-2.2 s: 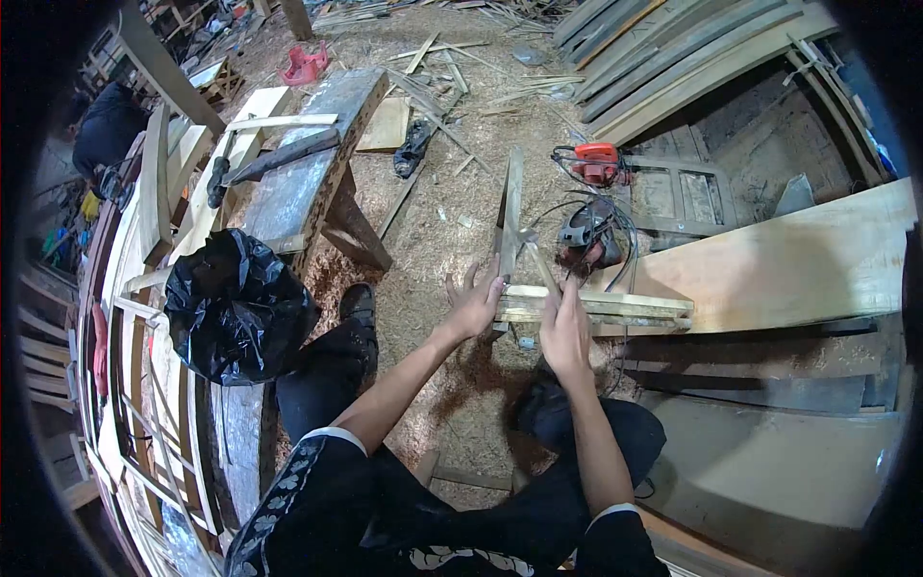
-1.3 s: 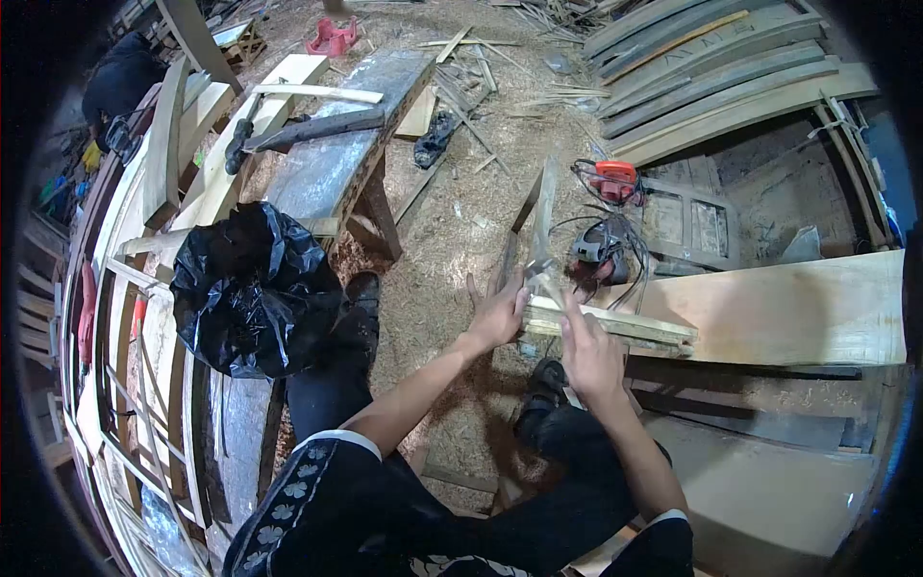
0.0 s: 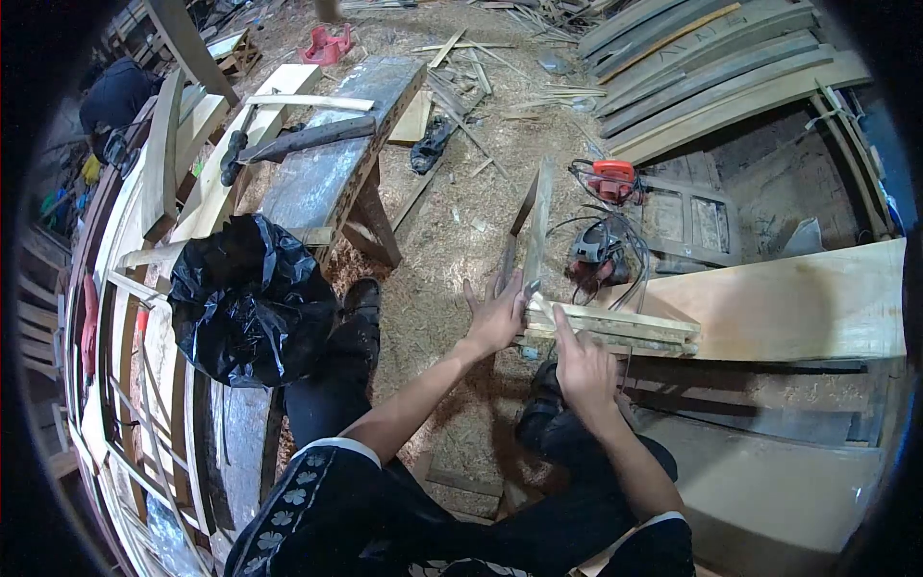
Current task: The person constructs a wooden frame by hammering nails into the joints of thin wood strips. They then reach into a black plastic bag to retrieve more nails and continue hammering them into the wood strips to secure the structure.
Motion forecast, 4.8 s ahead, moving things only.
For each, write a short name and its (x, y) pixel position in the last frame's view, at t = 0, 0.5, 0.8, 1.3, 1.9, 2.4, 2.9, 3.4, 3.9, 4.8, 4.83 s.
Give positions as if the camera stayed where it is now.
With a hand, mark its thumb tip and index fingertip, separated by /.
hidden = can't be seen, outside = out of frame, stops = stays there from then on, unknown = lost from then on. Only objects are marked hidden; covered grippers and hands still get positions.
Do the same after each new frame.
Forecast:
hammer with wooden handle: (549, 313) (549, 314) (547, 314) (549, 314) (575, 302) (551, 310) (551, 311) (550, 314) (547, 315) (570, 309) (565, 310)
right hand: (564, 341)/(562, 304) (565, 344)/(560, 309) (564, 343)/(559, 306) (565, 343)/(566, 310) (574, 332)/(580, 291) (564, 339)/(563, 303) (567, 340)/(568, 306) (566, 347)/(566, 312) (567, 348)/(562, 310) (569, 337)/(576, 300) (567, 339)/(571, 304)

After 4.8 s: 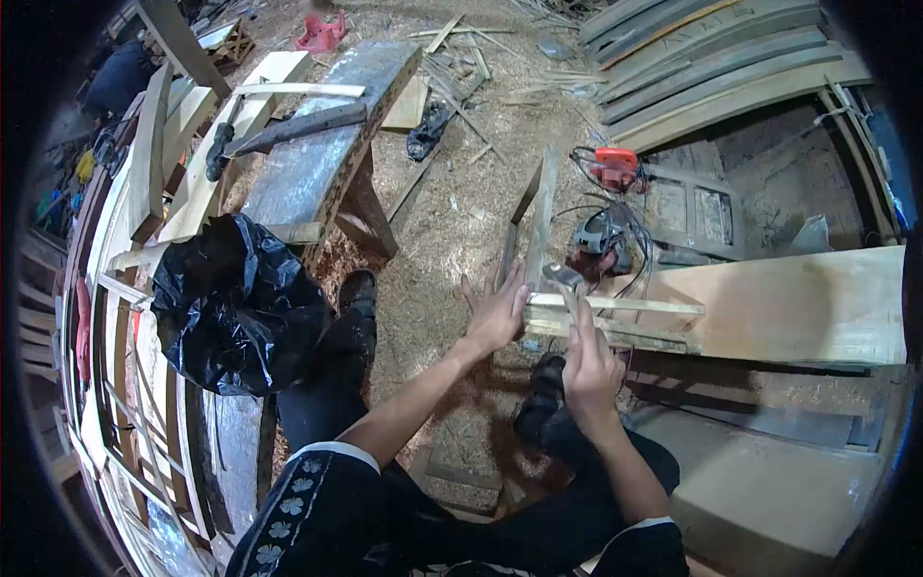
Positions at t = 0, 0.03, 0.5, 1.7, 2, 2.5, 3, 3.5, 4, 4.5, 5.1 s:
hammer with wooden handle: (574, 307) (569, 308) (574, 304) (551, 310) (559, 305) (553, 308) (559, 306) (547, 311) stops
frame of thin wood strips: (607, 304) (609, 305) (610, 300) (608, 295) (609, 292) (607, 290) (608, 287) (606, 284) stops

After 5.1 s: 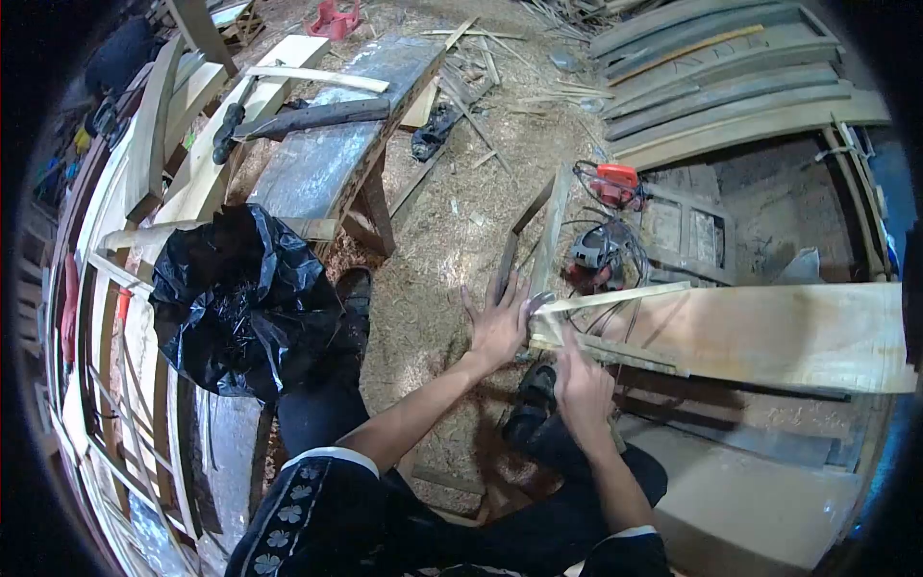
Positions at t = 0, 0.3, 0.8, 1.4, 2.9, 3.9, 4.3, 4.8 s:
hammer with wooden handle: (555, 326) (577, 315) (589, 303) (570, 293) (575, 322) (578, 322) (581, 324) (558, 330)
frame of thin wood strips: (606, 297) (607, 295) (609, 298) (616, 313) (610, 342) stops
left hand: (525, 306)/(524, 280) (527, 304)/(525, 279) (528, 305)/(525, 278) (508, 293)/(495, 289) (524, 308)/(517, 287) stops
right hand: (567, 346)/(573, 316) (579, 342)/(590, 313) (583, 331)/(594, 308) (563, 303)/(577, 284) (579, 339)/(584, 325) (579, 353)/(589, 323) (582, 356)/(596, 323) (565, 360)/(572, 330)

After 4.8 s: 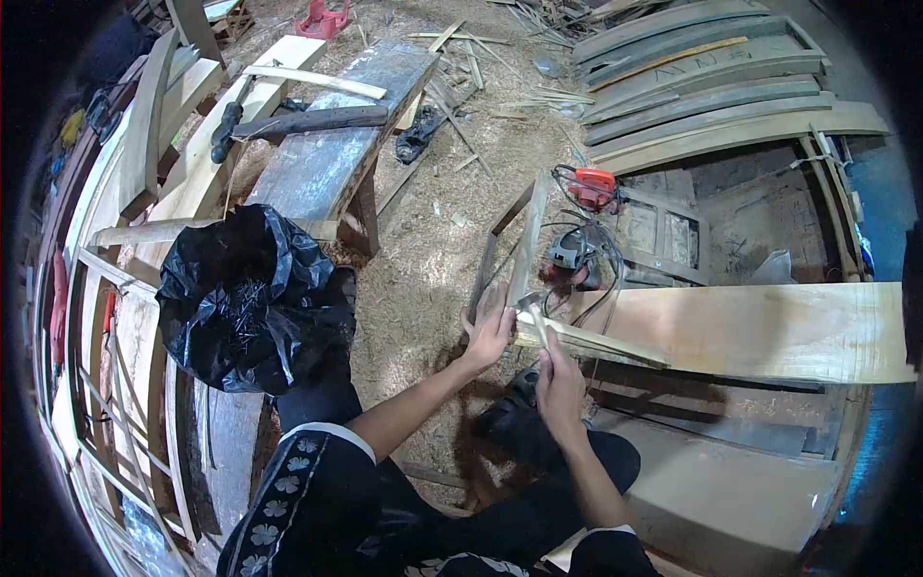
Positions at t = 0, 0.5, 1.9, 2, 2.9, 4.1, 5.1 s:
hammer with wooden handle: (541, 326) (551, 322) (570, 318) (546, 328) (543, 332) (553, 331) (572, 324)
right hand: (548, 353)/(554, 326) (551, 350)/(560, 322) (573, 346)/(588, 317) (552, 354)/(559, 326) (548, 359)/(553, 333) (555, 361)/(564, 330) (565, 353)/(581, 326)

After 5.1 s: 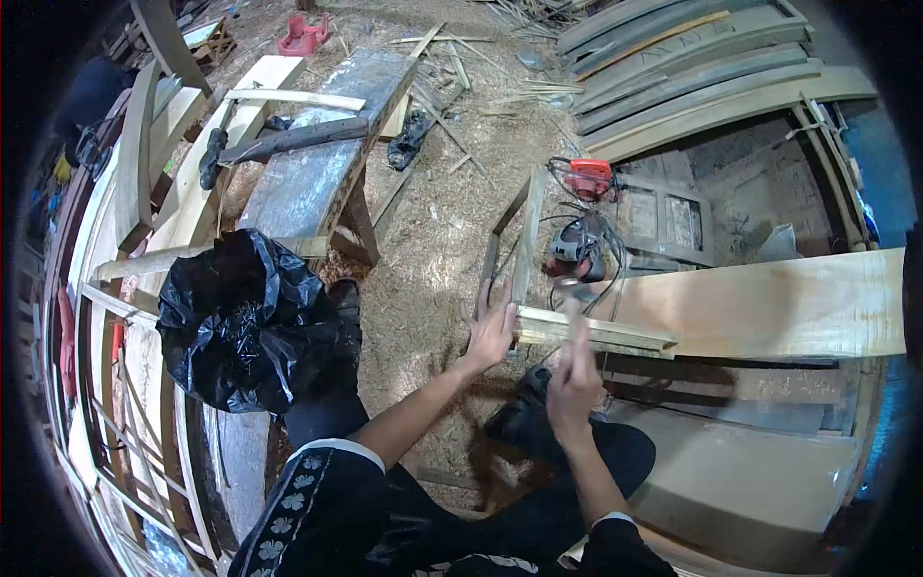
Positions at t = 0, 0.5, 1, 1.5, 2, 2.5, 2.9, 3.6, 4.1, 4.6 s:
hammer with wooden handle: (574, 319) (576, 306) (548, 305) (544, 307) (541, 305) (539, 301) (544, 301) (559, 316) (551, 331) (552, 313)
right hand: (569, 349)/(582, 321) (567, 319)/(573, 313) (547, 315)/(558, 309) (541, 317)/(554, 309) (542, 314)/(552, 306) (537, 310)/(547, 296) (544, 311)/(554, 299) (554, 332)/(563, 320) (554, 354)/(564, 331) (562, 337)/(572, 308)

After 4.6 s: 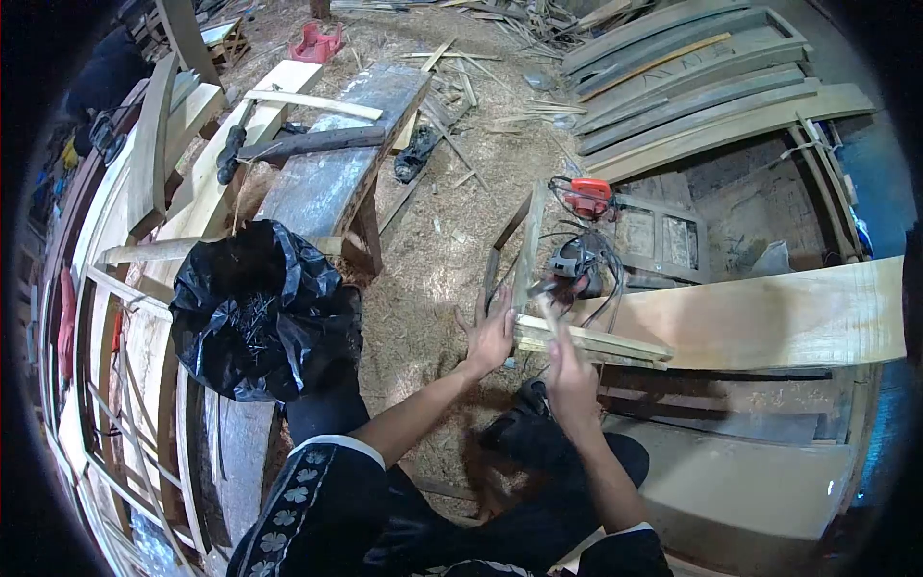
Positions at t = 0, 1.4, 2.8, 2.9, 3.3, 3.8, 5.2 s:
hammer with wooden handle: (552, 320) (552, 326) (561, 308) (550, 313) (555, 311) (551, 323) (587, 321)
right hand: (561, 343)/(571, 315) (549, 350)/(561, 323) (566, 330)/(572, 311) (550, 329)/(552, 315) (556, 331)/(557, 317) (556, 352)/(563, 327) (576, 347)/(598, 319)

